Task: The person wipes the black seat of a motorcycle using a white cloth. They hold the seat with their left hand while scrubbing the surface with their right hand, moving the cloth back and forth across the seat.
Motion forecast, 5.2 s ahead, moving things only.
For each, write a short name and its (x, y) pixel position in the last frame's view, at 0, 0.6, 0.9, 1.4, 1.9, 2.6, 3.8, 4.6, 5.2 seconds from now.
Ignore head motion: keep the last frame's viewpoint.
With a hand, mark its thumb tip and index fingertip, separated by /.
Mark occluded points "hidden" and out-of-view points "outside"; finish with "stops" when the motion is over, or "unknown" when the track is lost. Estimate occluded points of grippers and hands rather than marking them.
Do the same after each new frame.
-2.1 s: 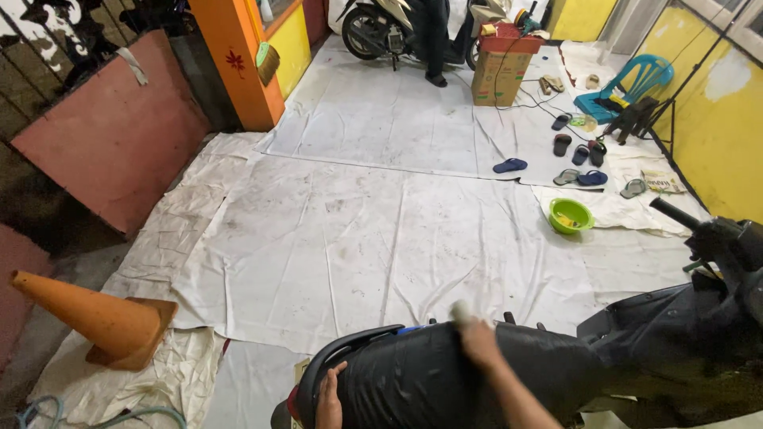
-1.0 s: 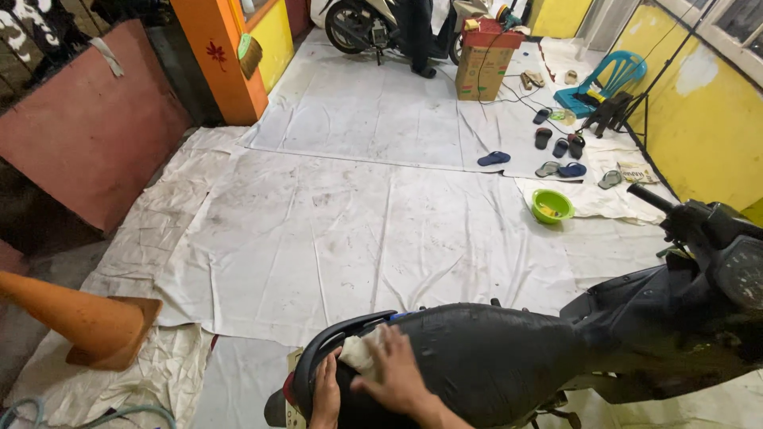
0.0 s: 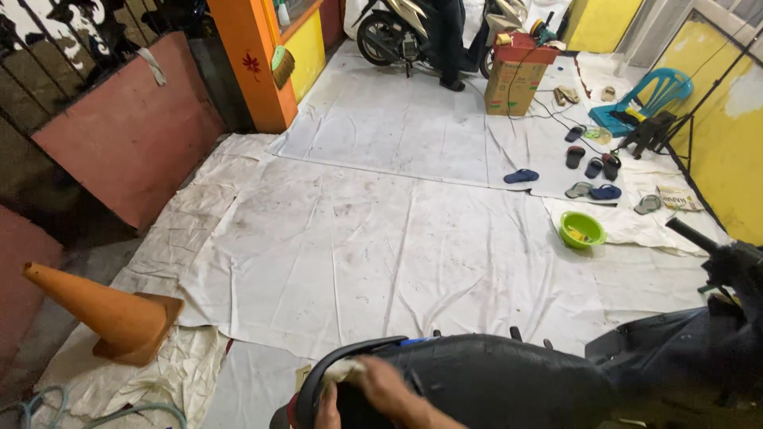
white cloth: (345, 372) (513, 313) (462, 329) (350, 384) outside outside (469, 381) (460, 368) (482, 425)
left hand: (338, 389)/(337, 366) (337, 385)/(342, 379) (334, 384)/(339, 383) (330, 379)/(341, 372) (358, 393)/(336, 378) (333, 407)/(337, 376) (388, 390)/(376, 364) (386, 382)/(370, 358) (385, 386)/(370, 363)
right hand: (358, 373)/(353, 363) (510, 327)/(512, 314) (475, 343)/(473, 332) (360, 403)/(339, 386) outside outside/(348, 427) (487, 382)/(476, 370) (476, 388)/(455, 367) (499, 419)/(495, 415)

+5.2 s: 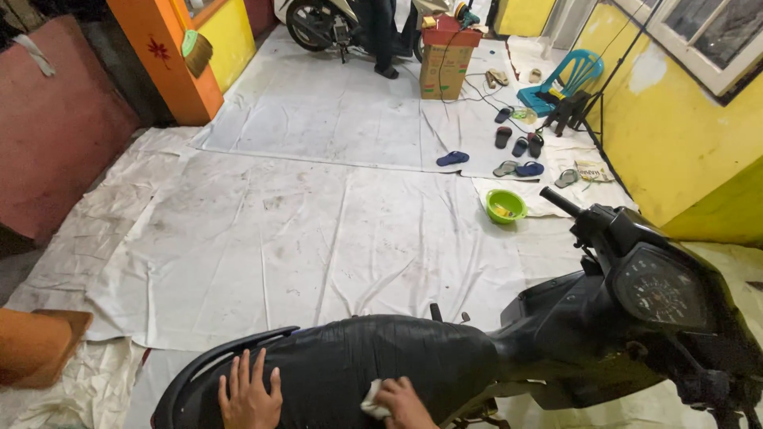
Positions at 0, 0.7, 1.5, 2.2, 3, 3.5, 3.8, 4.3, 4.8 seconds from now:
white cloth: (374, 399) (379, 373) (348, 392) (336, 428) (346, 417) (449, 324) (340, 333) (288, 370) (442, 325)
left hand: (276, 373)/(261, 352) (271, 375)/(257, 354) (266, 375)/(253, 356) (270, 373)/(259, 356) (241, 375)/(219, 362) (230, 376)/(209, 377) (222, 378)/(209, 377) (216, 380)/(216, 378) (216, 382)/(215, 382)
right hand: (390, 392)/(388, 389) (393, 396)/(378, 376) (380, 409)/(349, 400) (358, 422)/(333, 423) outside/(336, 418) (445, 322)/(437, 311) (327, 350)/(331, 333) (307, 365)/(292, 356) (456, 334)/(449, 325)

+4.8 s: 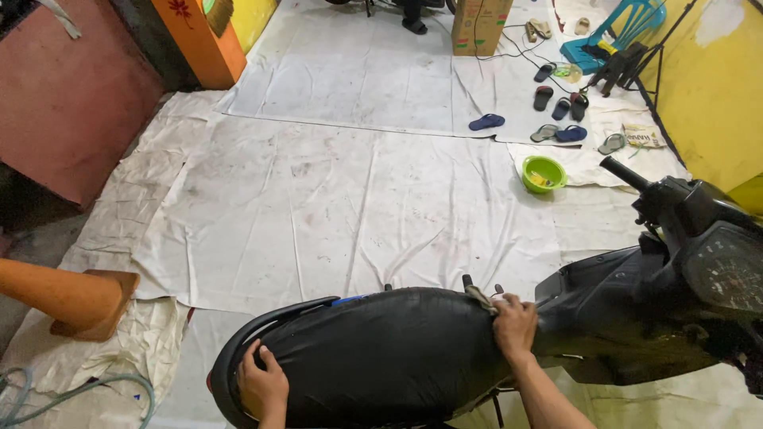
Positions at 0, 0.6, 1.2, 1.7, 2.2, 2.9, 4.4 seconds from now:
white cloth: (482, 299) (389, 356) (459, 312) (448, 310) (447, 306) (454, 306) (386, 298)
right hand: (498, 309)/(489, 300) (412, 362)/(394, 355) (463, 319)/(463, 304) (449, 326)/(449, 310) (439, 329)/(447, 304) (456, 307)/(455, 312) (396, 305)/(391, 298)

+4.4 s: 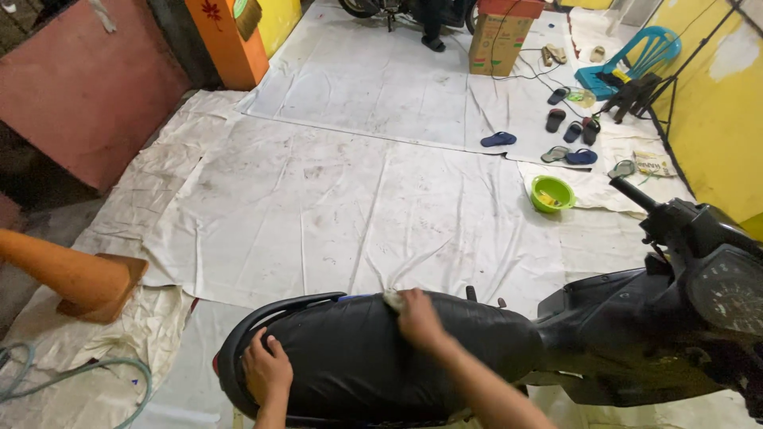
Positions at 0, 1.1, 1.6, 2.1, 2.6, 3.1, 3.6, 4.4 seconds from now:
white cloth: (393, 300) (388, 328) (284, 400) (309, 339) (328, 307) (302, 388) (276, 402) (381, 345)
left hand: (271, 339)/(264, 333) (271, 339)/(274, 332) (263, 338)/(273, 329) (248, 328)/(267, 318) (236, 330)/(262, 320) (236, 332)/(266, 320) (262, 339)/(270, 327) (282, 348)/(274, 324)
right hand: (402, 307)/(398, 301) (397, 322)/(403, 302) (303, 408)/(290, 383) (326, 353)/(320, 329) (331, 315)/(334, 297) (304, 371)/(291, 365) (292, 420)/(280, 420) (395, 348)/(390, 341)

